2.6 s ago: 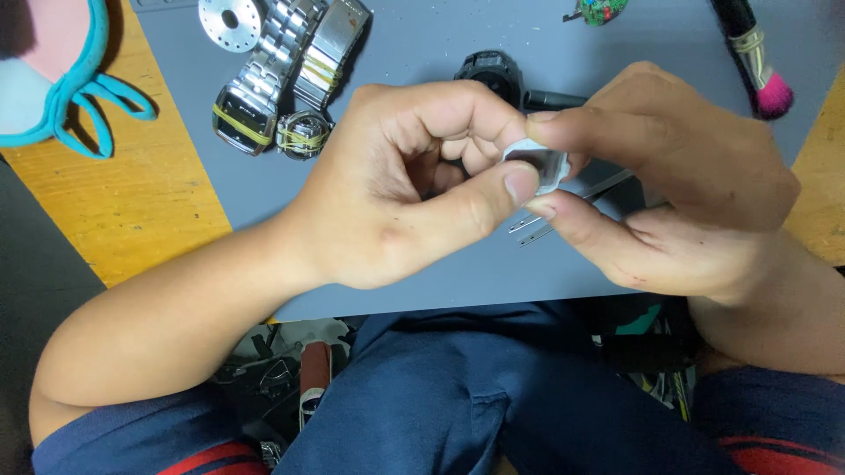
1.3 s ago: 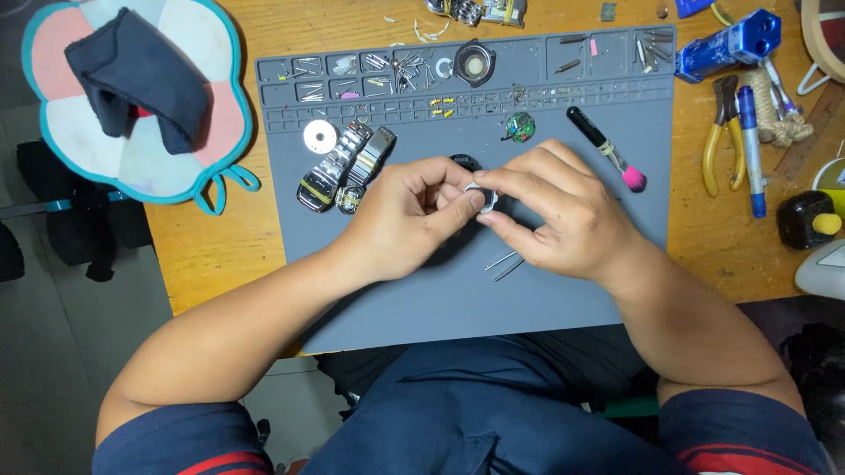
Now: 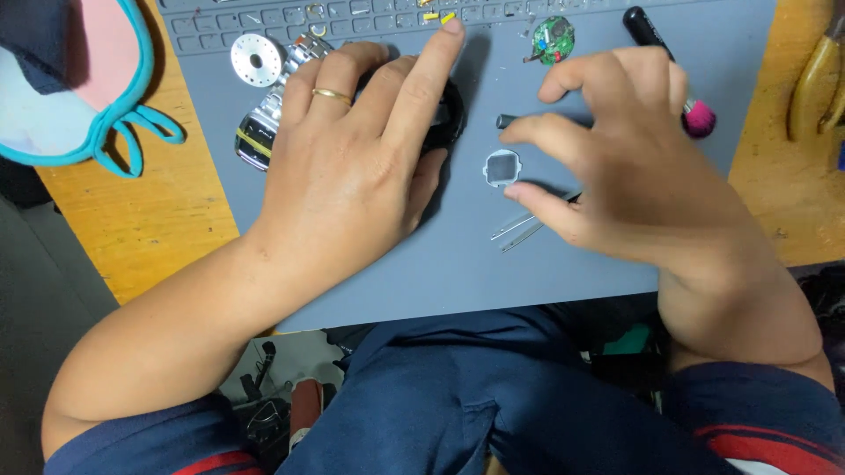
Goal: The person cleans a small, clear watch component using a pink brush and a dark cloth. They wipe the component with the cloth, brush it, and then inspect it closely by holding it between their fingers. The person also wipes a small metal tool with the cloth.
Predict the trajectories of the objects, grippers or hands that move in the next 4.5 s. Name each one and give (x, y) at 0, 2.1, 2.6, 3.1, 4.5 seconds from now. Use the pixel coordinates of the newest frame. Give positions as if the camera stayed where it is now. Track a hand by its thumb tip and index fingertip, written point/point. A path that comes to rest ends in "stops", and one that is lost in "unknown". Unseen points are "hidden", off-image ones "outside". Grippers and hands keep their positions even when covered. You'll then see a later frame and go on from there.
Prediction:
small clear watch component: (533, 55) hidden (560, 68) (564, 67) (627, 98)
left hand: (426, 145)/(445, 32) (508, 169)/(503, 158) (506, 164)/(505, 158) (510, 182)/(516, 151) (613, 117)/(652, 97)
right hand: (505, 188)/(512, 140) (562, 56)/(573, 80) (568, 60)/(572, 72) (581, 55)/(568, 57) (635, 76)/(672, 18)

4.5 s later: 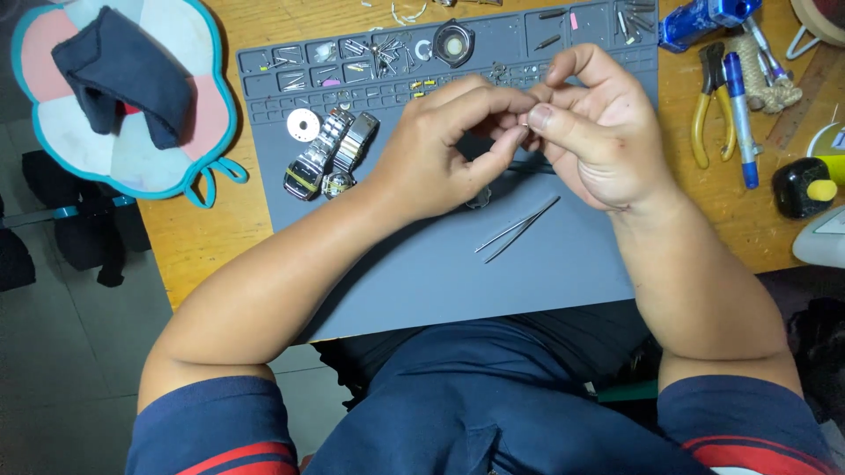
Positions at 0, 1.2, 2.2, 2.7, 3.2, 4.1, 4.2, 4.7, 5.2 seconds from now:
small clear watch component: (524, 119) (520, 119) (493, 139) (204, 258) (208, 339) (533, 342) (538, 341) hidden hidden
dark cloth: (129, 73) (129, 73) (129, 73) (129, 73) (270, 152) (532, 299) (536, 298) (521, 334) (566, 348)
left hand: (519, 131)/(533, 115) (513, 129)/(518, 126) (480, 147)/(469, 157) (199, 266)/(208, 274) (193, 345)/(207, 352) (519, 351)/(512, 347) (522, 356)/(516, 352) (533, 374)/(482, 354) (476, 347)/(466, 345)
right hand: (538, 113)/(551, 80) (528, 119)/(539, 89) (525, 127)/(548, 98) (288, 160)/(210, 172) unknown

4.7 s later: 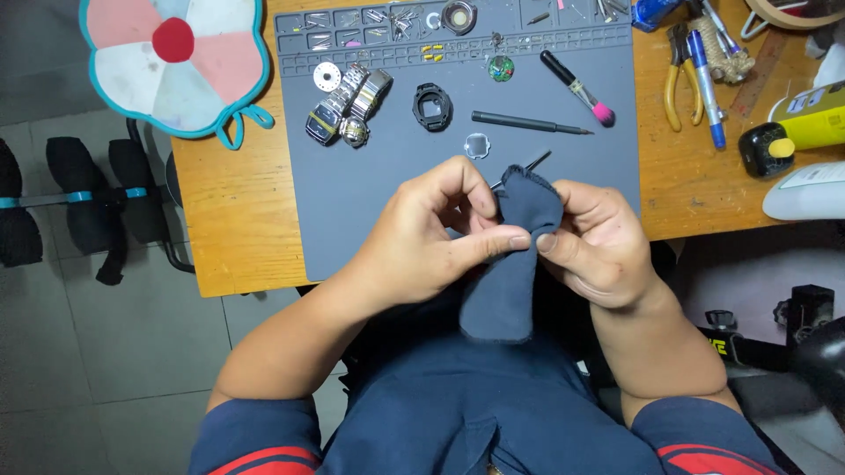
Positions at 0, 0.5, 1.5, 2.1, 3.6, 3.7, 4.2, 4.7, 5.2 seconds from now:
dark cloth: (515, 251) (554, 259) (509, 218) (492, 235) (502, 259) (501, 253) (501, 240) (494, 244) (497, 246)
left hand: (524, 238)/(480, 222) (475, 220)/(466, 227) (454, 204)/(450, 215) (474, 213)/(470, 221) (490, 233)/(485, 240) (488, 229)/(484, 235) (483, 216)/(485, 230) (485, 222)/(483, 228) (489, 227)/(486, 229)
right hand: (539, 234)/(535, 230) (556, 219)/(510, 219) (517, 195)/(503, 197) (495, 215)/(500, 213) (511, 228)/(505, 240) (506, 232)/(507, 237) (504, 227)/(508, 212) (501, 239)/(500, 217) (498, 242)/(501, 219)

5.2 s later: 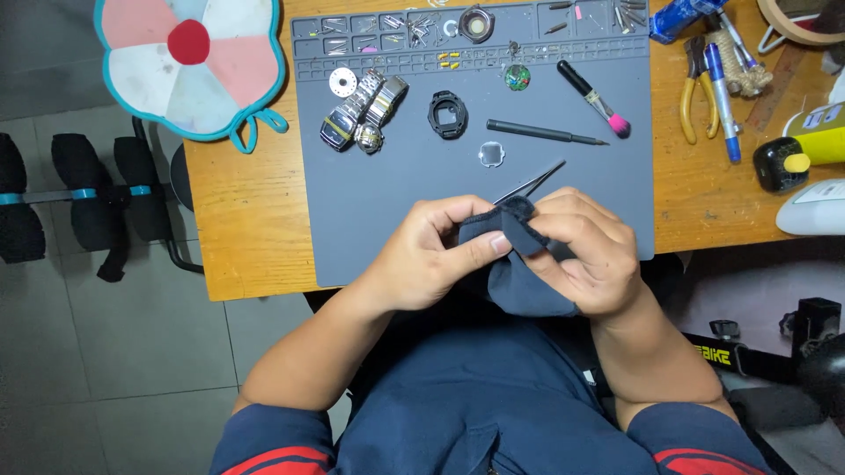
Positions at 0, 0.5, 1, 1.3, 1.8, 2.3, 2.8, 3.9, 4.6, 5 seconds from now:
small clear watch component: hidden hidden (520, 245) (514, 256) (511, 248) (509, 241) (479, 248) (355, 214) (562, 73) (552, 77)
dark cloth: (518, 257) (523, 252) (520, 235) (527, 255) (516, 227) (518, 246) (501, 227) (224, 46) stops
left hand: (510, 238)/(506, 240) (494, 224)/(494, 211) (510, 251)/(520, 241) (505, 252)/(512, 256) (498, 248)/(503, 246) (502, 237)/(502, 242) (468, 236)/(469, 246) (352, 222)/(330, 203) (553, 74)/(551, 14) (544, 81)/(541, 25)
right hand: (521, 255)/(523, 231) (550, 227)/(542, 221) (519, 239)/(528, 228) (515, 250)/(529, 243) (519, 228)/(527, 248) (507, 233)/(522, 241) (481, 251)/(500, 246) (353, 99)/(355, 75) (561, 78)/(535, 64) (554, 84)/(553, 42)

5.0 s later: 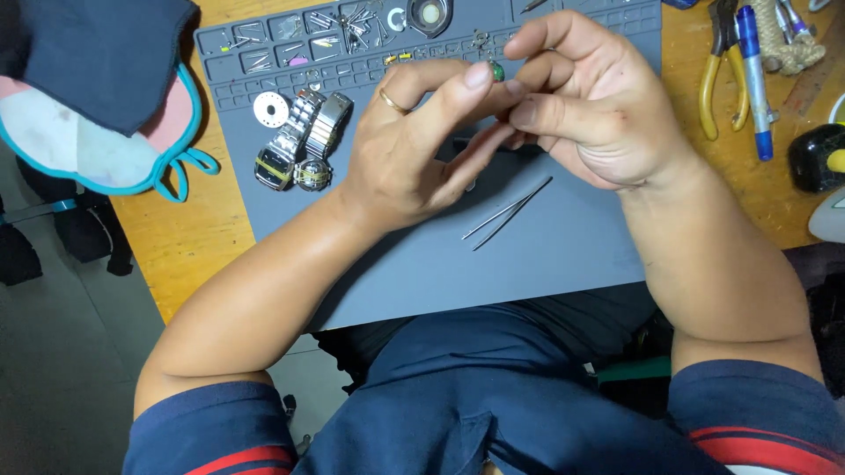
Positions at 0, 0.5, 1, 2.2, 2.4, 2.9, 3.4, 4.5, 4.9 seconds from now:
small clear watch component: (511, 112) (502, 93) (493, 80) (469, 63) (468, 62) (491, 92) hidden (478, 66) (484, 71)
pink brush with black handle: (573, 83) (573, 83) (585, 32) (570, 85) (578, 78) (606, 75) (548, 128) (590, 89) (667, 68)
left hand: (502, 116)/(475, 73) (499, 110)/(444, 30) (488, 97)/(425, 16) (460, 70)/(445, 8) (456, 68)/(439, 2) (492, 105)/(441, 1) (488, 117)/(525, 73) (461, 77)/(467, 12) (468, 83)/(462, 7)
right hand: (519, 112)/(515, 52) (568, 59)/(570, 39) (624, 16)/outside (582, 88)/(613, 60) (577, 87)/(606, 56) (611, 80)/(630, 48) (543, 122)/(539, 116) (590, 108)/(629, 74) (682, 62)/(687, 40)

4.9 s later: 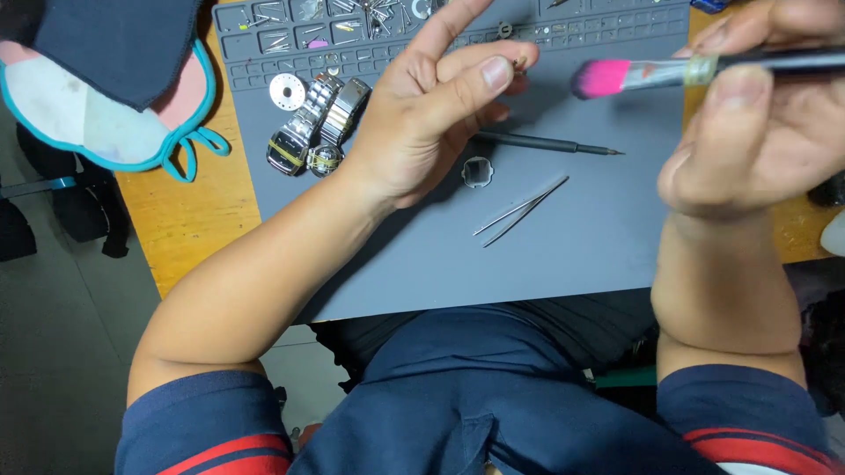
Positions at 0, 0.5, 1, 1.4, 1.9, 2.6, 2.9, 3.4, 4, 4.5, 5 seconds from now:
small clear watch component: (516, 65) (448, 182) hidden hidden hidden hidden (466, 172) (467, 167) (470, 166) (468, 168) (463, 169)
pink brush with black handle: (713, 69) (655, 75) (618, 79) (596, 82) stops
left hand: (502, 74)/outside (443, 192)/(442, 126) (446, 170)/(452, 122) (449, 176)/(457, 122) (449, 184)/(449, 126) (452, 182)/(453, 124) (454, 178)/(456, 128) (452, 165)/(460, 126) (429, 164)/(464, 128) (454, 167)/(460, 127) (458, 173)/(451, 126)
right hand: (729, 62)/(732, 41) (596, 63)/(626, 82) (526, 140)/(548, 96) (493, 195)/(475, 131) (486, 195)/(478, 152) (483, 189)/(488, 166) (481, 184)/(488, 165) (482, 181)/(493, 167) (487, 180)/(502, 170) (486, 184)/(500, 170) (483, 187)/(498, 174)

